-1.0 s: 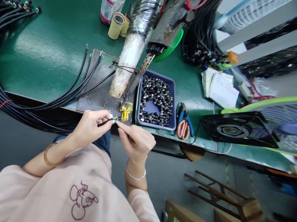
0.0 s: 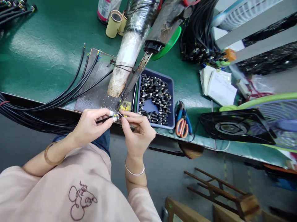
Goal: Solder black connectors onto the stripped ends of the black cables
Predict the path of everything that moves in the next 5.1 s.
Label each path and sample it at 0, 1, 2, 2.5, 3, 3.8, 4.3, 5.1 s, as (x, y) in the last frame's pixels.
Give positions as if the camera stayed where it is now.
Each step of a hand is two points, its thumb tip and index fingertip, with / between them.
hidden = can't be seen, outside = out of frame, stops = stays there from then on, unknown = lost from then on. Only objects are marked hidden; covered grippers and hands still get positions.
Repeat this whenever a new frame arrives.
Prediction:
black cable with stripped end: (102, 121) (103, 112) (103, 115) (103, 113) (103, 111) (102, 116) (102, 119) (104, 116)
small black connector: (120, 115) (121, 107) (120, 113) (121, 110) (121, 108) (121, 113) (121, 116) (121, 112)
thin silver solder wire: (135, 97) (136, 92) (137, 94) (136, 92) (136, 90) (138, 92) (136, 94) (142, 90)
left hand: (113, 119)/(110, 123) (116, 109)/(113, 113) (116, 115)/(112, 121) (114, 111)/(113, 117) (116, 110)/(115, 114) (114, 115)/(114, 121) (113, 117)/(113, 121) (113, 113)/(116, 115)
right hand: (122, 119)/(123, 121) (121, 113)/(122, 118) (123, 115)/(123, 117) (121, 113)/(122, 116) (120, 111)/(121, 114) (122, 116)/(124, 117) (121, 119)/(120, 122) (121, 117)/(122, 119)

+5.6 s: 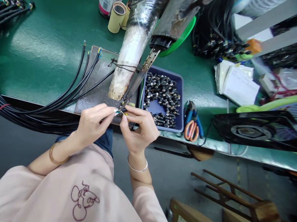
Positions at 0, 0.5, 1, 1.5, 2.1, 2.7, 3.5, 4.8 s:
black cable with stripped end: (105, 118) (114, 114) (116, 122) (112, 128) (106, 127) (99, 124) (105, 114) (105, 113)
small black connector: (124, 111) (124, 111) (126, 119) (125, 128) (119, 125) (119, 123) (120, 114) (122, 110)
thin silver solder wire: (142, 91) (142, 91) (143, 92) (142, 97) (142, 98) (139, 100) (140, 94) (140, 92)
left hand: (114, 113)/(118, 115) (113, 113)/(118, 114) (115, 120)/(118, 122) (111, 128)/(113, 130) (110, 127)/(110, 132) (114, 126)/(111, 130) (117, 116)/(112, 120) (119, 113)/(116, 116)
right hand: (122, 116)/(123, 120) (122, 117)/(124, 122) (135, 123)/(136, 124) (126, 126)/(121, 131) (118, 127)/(117, 132) (144, 131)/(149, 129) (121, 118)/(122, 124) (122, 115)/(121, 118)

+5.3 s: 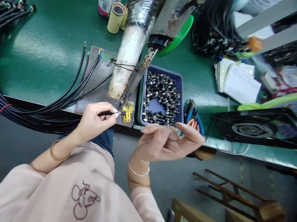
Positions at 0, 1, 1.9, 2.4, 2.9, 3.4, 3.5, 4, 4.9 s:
black cable with stripped end: (105, 113) (105, 113) (106, 113) (104, 142) hidden hidden hidden hidden hidden
black cable with stripped end: (83, 83) (83, 83) (83, 83) (83, 83) (85, 81) (103, 136) (106, 139) (109, 126) (101, 120)
small black connector: (123, 113) (120, 112) (122, 112) (112, 143) hidden hidden hidden hidden hidden
thin silver solder wire: (145, 96) (141, 90) (139, 90) (142, 93) (144, 95) (166, 82) (165, 79) (158, 75) (142, 94)
left hand: (115, 116)/(114, 121) (113, 113)/(113, 119) (117, 113)/(114, 119) (107, 142)/(110, 143) (84, 86)/(84, 86) (112, 139)/(113, 138) (115, 149)/(116, 151) (115, 132)/(116, 133) (116, 124)/(110, 120)
right hand: (157, 127)/(165, 124) (120, 118)/(121, 121) (122, 117)/(122, 120) (171, 116)/(170, 120) (169, 108)/(167, 112) (175, 121)/(177, 118) (167, 112)/(169, 115) (156, 101)/(159, 105) (126, 124)/(126, 126)

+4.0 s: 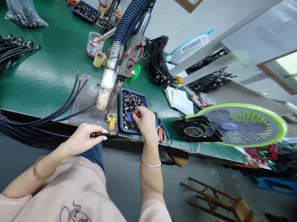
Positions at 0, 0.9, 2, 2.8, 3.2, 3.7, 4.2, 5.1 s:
black cable with stripped end: (99, 134) (93, 128) (101, 130) (95, 130) (100, 134) (97, 132) (95, 130) (97, 124)
thin silver solder wire: (132, 96) (121, 107) stops
left hand: (105, 138)/(105, 139) (105, 130)/(100, 128) (107, 130)/(108, 134) (108, 131)/(103, 137) (107, 135)/(99, 142) (107, 131)/(105, 134) (105, 128)/(104, 132) (106, 125)/(102, 130)
right hand: (134, 115)/(136, 117) (113, 130)/(113, 131) (110, 129)/(110, 132) (116, 133)/(113, 132) (110, 133)/(106, 134) (115, 132)/(116, 131) (113, 132)/(114, 132) (110, 126)/(110, 129)

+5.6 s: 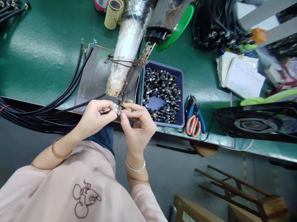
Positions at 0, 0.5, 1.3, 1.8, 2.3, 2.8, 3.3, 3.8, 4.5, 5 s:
black cable with stripped end: (105, 112) (105, 112) (105, 110) (105, 113) (102, 120) (100, 117) (103, 114) (104, 112) (104, 114) (100, 117)
small black connector: (121, 109) (122, 108) (121, 107) (121, 110) (121, 115) (116, 114) (121, 110) (120, 108) (120, 110) (120, 112)
thin silver solder wire: (139, 88) (140, 86) (141, 85) (141, 86) (139, 90) (137, 97) (139, 91) stops
left hand: (116, 113)/(111, 119) (115, 111)/(111, 119) (115, 111)/(111, 118) (115, 115)/(109, 120) (117, 120)/(112, 125) (113, 116)/(109, 121) (114, 114)/(112, 119) (114, 111)/(112, 117) (114, 113)/(112, 118) (116, 116)/(110, 124)
right hand: (121, 114)/(121, 118) (122, 112)/(122, 118) (121, 111)/(121, 115) (121, 116)/(121, 120) (122, 114)/(124, 119) (147, 120)/(146, 119) (122, 114)/(120, 116) (121, 113)/(123, 117) (120, 115)/(120, 117) (122, 114)/(122, 118)

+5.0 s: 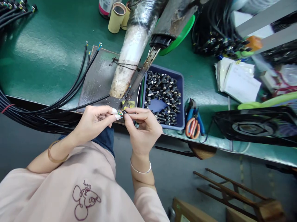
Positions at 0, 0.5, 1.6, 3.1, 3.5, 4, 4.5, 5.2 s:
thin silver solder wire: (142, 91) (142, 90) (141, 88) (139, 94) (142, 93) (142, 91) (142, 89) (150, 89)
left hand: (120, 117)/(113, 125) (119, 115)/(117, 121) (121, 113)/(117, 119) (113, 118)/(111, 123) (115, 116)/(114, 118) (116, 110)/(112, 116) (116, 109)/(113, 114) (118, 119)/(114, 122)
right hand: (126, 115)/(126, 119) (125, 114)/(126, 117) (124, 113)/(123, 116) (133, 120)/(130, 115) (128, 119)/(130, 120) (124, 115)/(124, 117) (124, 116)/(124, 121) (134, 122)/(135, 119)

